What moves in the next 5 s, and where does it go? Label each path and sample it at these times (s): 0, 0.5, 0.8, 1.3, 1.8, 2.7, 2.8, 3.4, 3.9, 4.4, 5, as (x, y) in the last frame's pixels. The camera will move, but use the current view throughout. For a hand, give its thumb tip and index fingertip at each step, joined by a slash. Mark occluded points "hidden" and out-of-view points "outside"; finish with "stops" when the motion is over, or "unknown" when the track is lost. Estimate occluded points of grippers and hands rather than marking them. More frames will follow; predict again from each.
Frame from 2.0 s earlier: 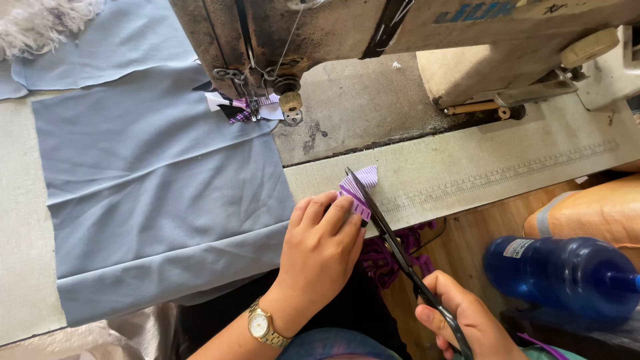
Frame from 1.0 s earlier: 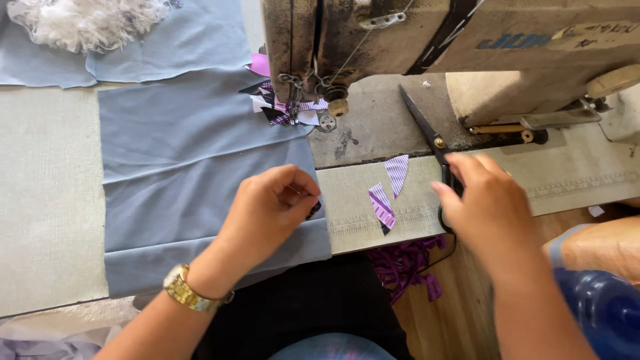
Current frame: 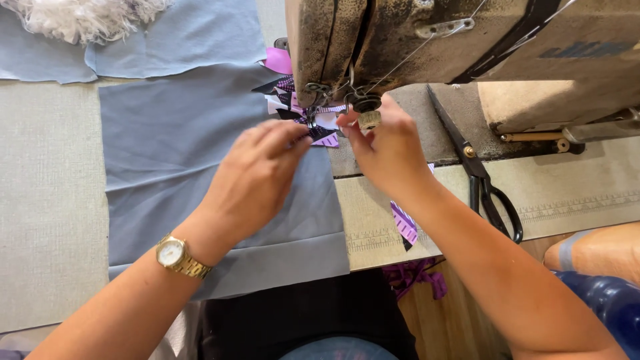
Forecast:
black and purple fabric triangle: (322, 136) (300, 142) (299, 143) (303, 130) (303, 121) stops
purple, striped and black fabric scrap: (404, 224) (404, 224) (404, 224) (404, 224) (404, 224) (313, 148) (313, 149) (323, 135) (323, 134) (320, 130) (320, 124)
left hand: (297, 157)/(309, 148) (288, 178)/(303, 144) (286, 180)/(300, 142) (283, 174)/(300, 137) (297, 168)/(306, 145) (289, 145)/(289, 149) (288, 148)/(286, 153) (304, 182)/(312, 146) (302, 185)/(311, 141) (299, 183)/(308, 138) (297, 178)/(307, 133)
right hand: (348, 125)/(346, 122) (338, 169)/(320, 139) (335, 171)/(320, 137) (335, 171)/(321, 133) (421, 198)/(410, 188) (328, 158)/(330, 146) (328, 155)/(330, 135) (335, 175)/(325, 154) (327, 173)/(324, 137) (327, 166)/(326, 131) (325, 164)/(324, 129)

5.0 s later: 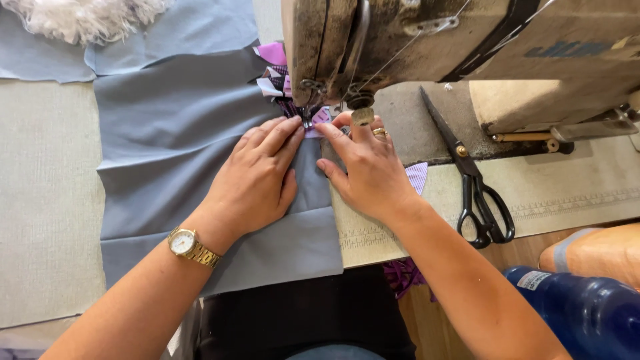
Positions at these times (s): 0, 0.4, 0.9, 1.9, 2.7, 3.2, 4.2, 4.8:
lilac striped fabric triangle: (417, 177) (417, 177) (411, 179) (315, 152) (317, 141) (317, 142) (317, 139) (317, 134)
grey creased fabric panel: (215, 170) (220, 168) (225, 168) stops
left hand: (292, 176)/(302, 131) (293, 165)/(302, 120) (301, 191)/(301, 151) (302, 153)/(304, 148) (303, 160)/(307, 152) (304, 174)/(307, 151) (299, 175)/(304, 134) (294, 175)/(312, 149)
right hand: (320, 162)/(320, 127) (331, 159)/(323, 124) (421, 174)/(423, 172) (320, 151)/(324, 139) (330, 150)/(325, 137) (331, 162)/(323, 144) (331, 170)/(324, 166) (330, 168)/(323, 164)

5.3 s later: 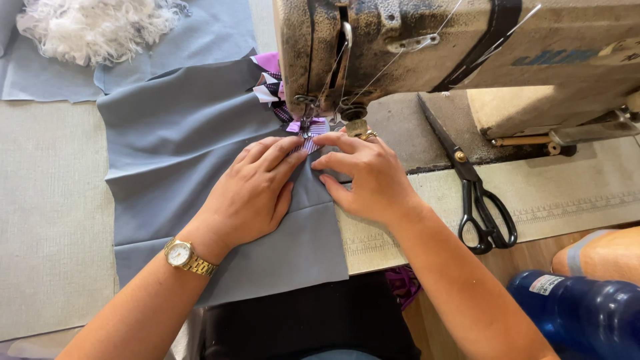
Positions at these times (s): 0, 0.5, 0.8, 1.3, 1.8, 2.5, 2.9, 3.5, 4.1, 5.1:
lilac striped fabric triangle: (310, 142) (312, 135) (310, 128) (297, 140) stops
grey creased fabric panel: (222, 180) (222, 179) (223, 181) (217, 186) (217, 186) (217, 186) (217, 186) (228, 178) (236, 182) (259, 184)
light blue-grey cloth: (145, 64) (145, 64) (145, 64) (145, 64) (159, 68) (143, 42) (106, 35) (51, 48) stops
white fluffy thread pile: (98, 28) (98, 28) (98, 28) (98, 28) (83, 32) hidden hidden hidden hidden hidden
left hand: (289, 186)/(305, 154) (289, 181)/(303, 149) (286, 175)/(300, 147) (77, 77)/(81, 52) outside (83, 41)/outside (48, 36)/(71, 11) (264, 102)/(279, 44) (235, 77)/(229, 32) (271, 92)/(287, 65)
right hand: (325, 177)/(316, 171) (326, 175)/(317, 165) (328, 175)/(317, 159) (331, 166)/(328, 155) (335, 173)/(335, 157) (334, 185)/(332, 160) (340, 192)/(340, 163) (318, 208)/(311, 202) (260, 90)/(241, 73) (385, 212)/(375, 181)

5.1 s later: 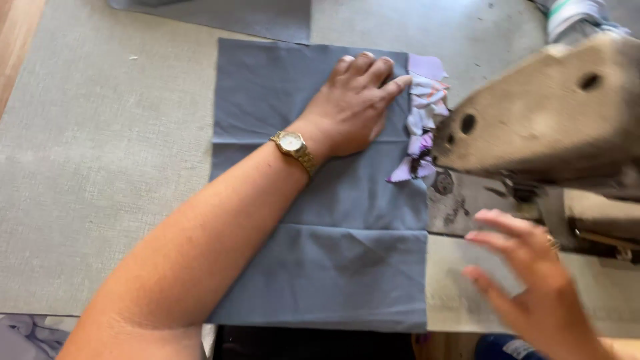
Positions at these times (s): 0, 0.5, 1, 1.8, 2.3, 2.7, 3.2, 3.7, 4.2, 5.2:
grey creased fabric panel: (320, 188) (308, 232) stops
left hand: (384, 108)/(414, 88) (188, 235)/(136, 278) outside outside outside outside outside outside outside/(221, 338) (184, 330)/(181, 327)
right hand: (471, 268)/(472, 235) outside outside outside outside outside outside outside outside outside

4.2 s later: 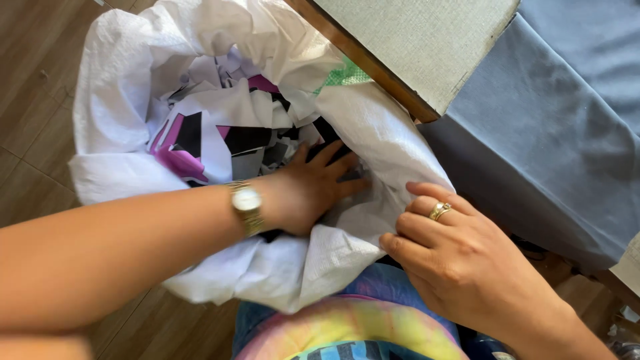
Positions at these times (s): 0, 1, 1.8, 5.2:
white woven sack of scraps: (255, 155) (248, 143) (254, 147) (251, 184)
left hand: (323, 207)/(355, 183) (313, 161)/(310, 158) (268, 184)/(266, 182) (200, 136)/(241, 87)
right hand: (389, 241)/(388, 245) (406, 265)/(403, 266) (418, 265)/(411, 263) unknown

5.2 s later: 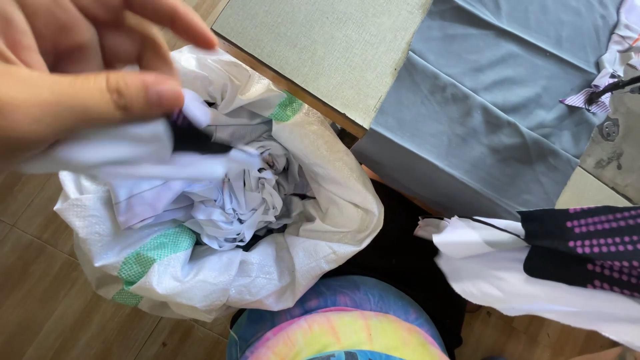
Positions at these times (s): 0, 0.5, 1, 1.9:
long white, black and purple fabric strip: hidden hidden (583, 204) (535, 165)
white scrap with black and purple patch: (160, 140) (198, 152) (208, 169) (227, 199)
left hand: (175, 156)/(204, 119) (222, 192)/(219, 106) (515, 171)/(496, 181) (459, 68)/(446, 73)

